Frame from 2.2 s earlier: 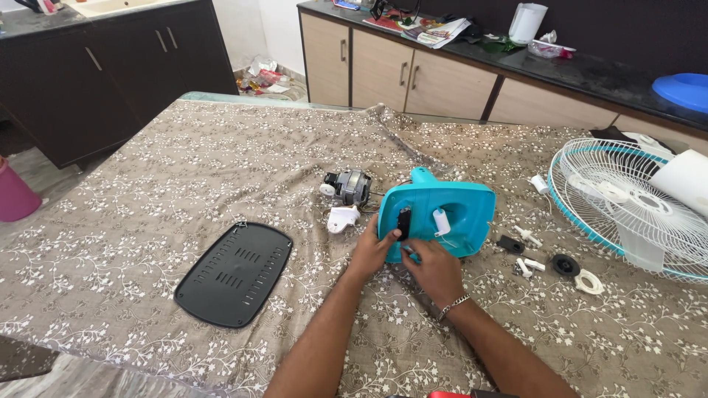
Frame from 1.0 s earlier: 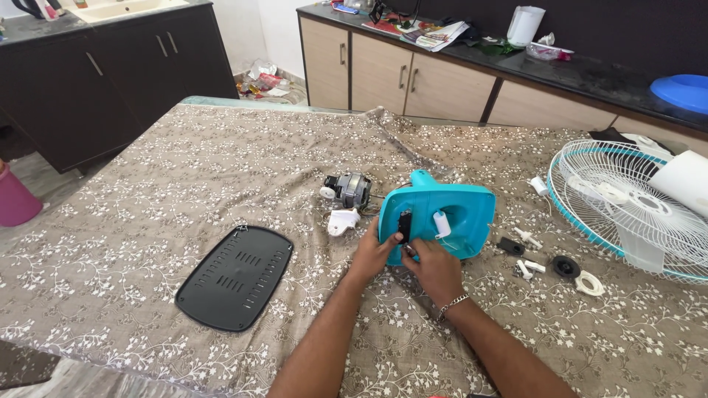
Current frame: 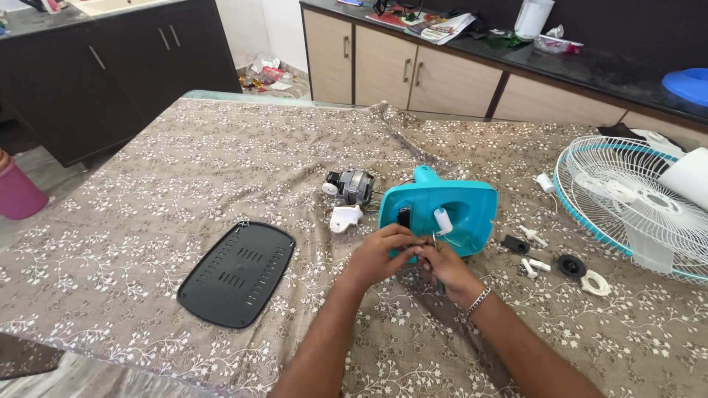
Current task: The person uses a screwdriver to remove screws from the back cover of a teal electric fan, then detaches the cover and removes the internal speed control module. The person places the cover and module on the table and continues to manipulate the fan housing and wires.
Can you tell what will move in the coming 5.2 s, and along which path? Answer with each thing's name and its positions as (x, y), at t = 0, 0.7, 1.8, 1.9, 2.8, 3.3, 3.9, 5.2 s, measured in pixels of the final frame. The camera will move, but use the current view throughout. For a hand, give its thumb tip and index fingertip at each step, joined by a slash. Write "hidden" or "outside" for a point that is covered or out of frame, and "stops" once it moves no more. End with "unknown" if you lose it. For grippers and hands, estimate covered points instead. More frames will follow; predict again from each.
teal fan base housing: (439, 216) (439, 216) (439, 216) (439, 216) (438, 216) (423, 220) stops
green-handled screwdriver: (439, 276) (433, 283) (461, 272) (461, 269) (451, 270) (438, 270) (429, 267) (432, 263)
small metal screw: (419, 248) (402, 256) (279, 226) hidden hidden hidden hidden hidden
left hand: (416, 253)/(417, 241) (399, 261)/(397, 254) (291, 226)/(282, 225) (313, 210)/(304, 205) (436, 241)/(438, 232) (406, 231)/(424, 234) (399, 224)/(422, 231) (402, 226)/(426, 234)
right hand: (419, 247)/(416, 251) (408, 253)/(403, 263) (459, 243)/(448, 247) (461, 245)/(445, 244) (452, 250)/(441, 246) (439, 247)/(423, 249) (431, 246)/(418, 247) (435, 246)/(424, 247)

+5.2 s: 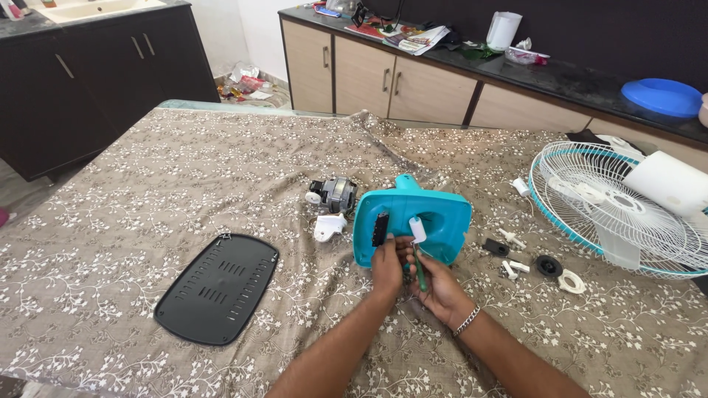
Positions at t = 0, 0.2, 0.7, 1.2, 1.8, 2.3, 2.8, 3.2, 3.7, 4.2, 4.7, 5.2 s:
green-handled screwdriver: (419, 271) (416, 273) (428, 273) (424, 271) (421, 273) (423, 285) (417, 277) (417, 272) (420, 271) (424, 272) (422, 270) (430, 278)

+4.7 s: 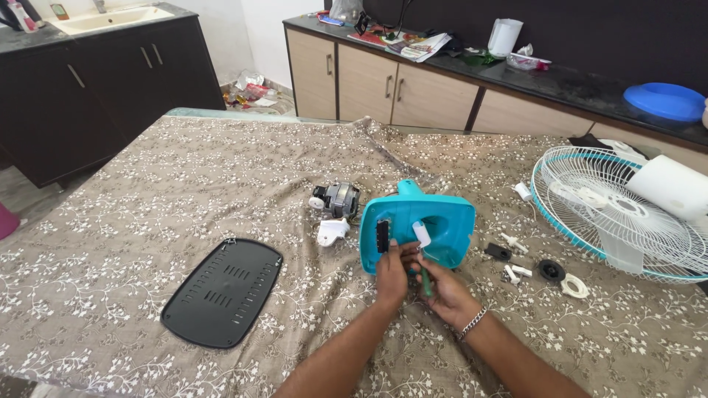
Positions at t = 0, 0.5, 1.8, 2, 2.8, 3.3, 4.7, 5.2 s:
left hand: (390, 242)/(418, 248) (391, 243)/(418, 248) (390, 243)/(418, 247) (391, 243)/(418, 247) (408, 250)/(418, 246) (401, 250)/(417, 246) stops

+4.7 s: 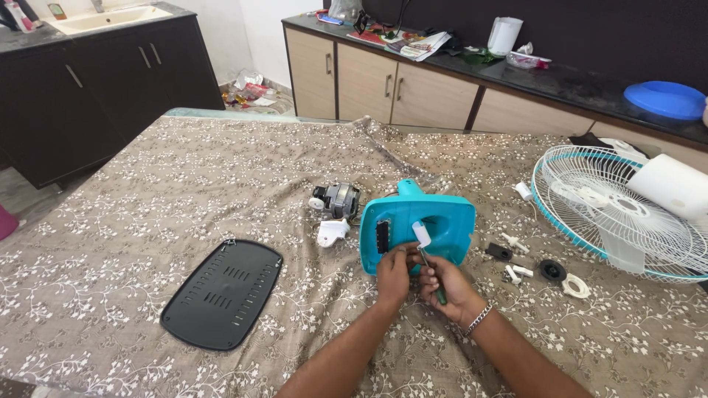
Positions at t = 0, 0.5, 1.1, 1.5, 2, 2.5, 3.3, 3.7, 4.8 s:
green-handled screwdriver: (435, 283) (428, 282) (438, 255) (431, 258) (441, 245) (441, 250) (427, 283) (433, 280) (436, 252)
left hand: (400, 248)/(418, 245) (399, 248)/(417, 246) (395, 246)/(417, 247) (404, 252)/(417, 245) (421, 255)/(422, 246) (417, 247)/(417, 241) (415, 252)/(421, 236) (417, 253)/(417, 244) (417, 243)/(418, 242)
right hand: (428, 255)/(416, 261) (424, 258)/(419, 263) (421, 256)/(425, 253) (425, 259)/(428, 249) (431, 245)/(433, 229) (427, 249)/(430, 234) (431, 261)/(415, 260) (429, 258)/(413, 259) (422, 256)/(429, 255)

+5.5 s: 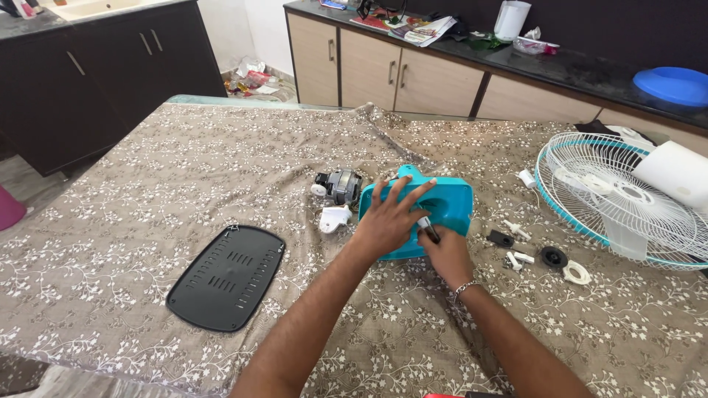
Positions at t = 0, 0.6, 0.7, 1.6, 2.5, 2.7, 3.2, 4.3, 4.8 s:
green-handled screwdriver: (430, 232) (426, 234) (423, 235) hidden (425, 264) (435, 268) hidden hidden hidden
white capacitor with wires: (424, 222) (422, 221) (422, 221) (422, 223) (422, 223) (422, 223) (423, 222) (408, 244) (408, 244)
small metal screw: hidden hidden hidden (400, 248) (270, 242) hidden hidden hidden hidden
left hand: (411, 224)/(419, 217) (408, 232)/(426, 211) (407, 233)/(428, 208) (388, 252)/(396, 245) (272, 242)/(268, 241) (275, 226)/(271, 221) (374, 210)/(361, 197) (389, 222)/(371, 207) (386, 216)/(372, 212)
right hand: (420, 231)/(422, 240) (414, 236)/(425, 236) (413, 240)/(422, 231) (403, 249)/(394, 252) (405, 244)/(403, 251) (417, 240)/(414, 246) (423, 230)/(434, 214) (441, 248)/(439, 233) (420, 256)/(420, 252)

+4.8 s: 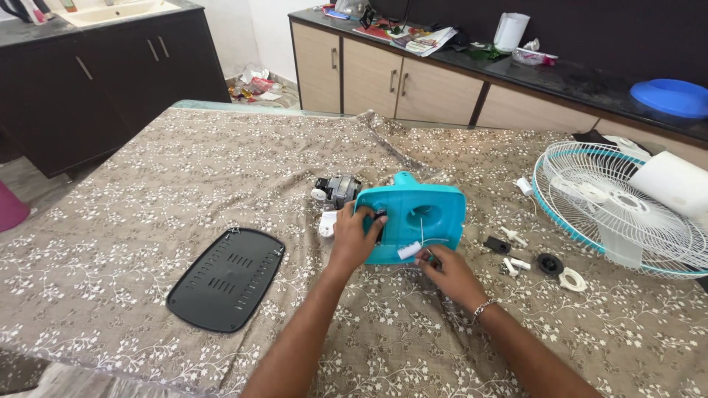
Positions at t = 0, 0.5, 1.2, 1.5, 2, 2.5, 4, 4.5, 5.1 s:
black speed control switch module: (378, 227) (380, 227) (384, 229) (387, 229) (388, 228) (459, 250) hidden (529, 288) (529, 288)
left hand: (386, 222)/(371, 218) (383, 218)/(372, 215) (365, 225)/(359, 201) (365, 224)/(367, 213) (359, 217)/(367, 216) (354, 217)/(341, 209) (419, 263)/(410, 235) (413, 246)/(408, 221) (339, 209)/(293, 193)
right hand: (419, 262)/(419, 257) (386, 243)/(390, 228) (369, 240)/(393, 223) (372, 240)/(395, 220) (377, 241)/(398, 221) (456, 260)/(458, 245) (488, 281)/(489, 265) (451, 273)/(454, 261) (437, 226)/(469, 208)

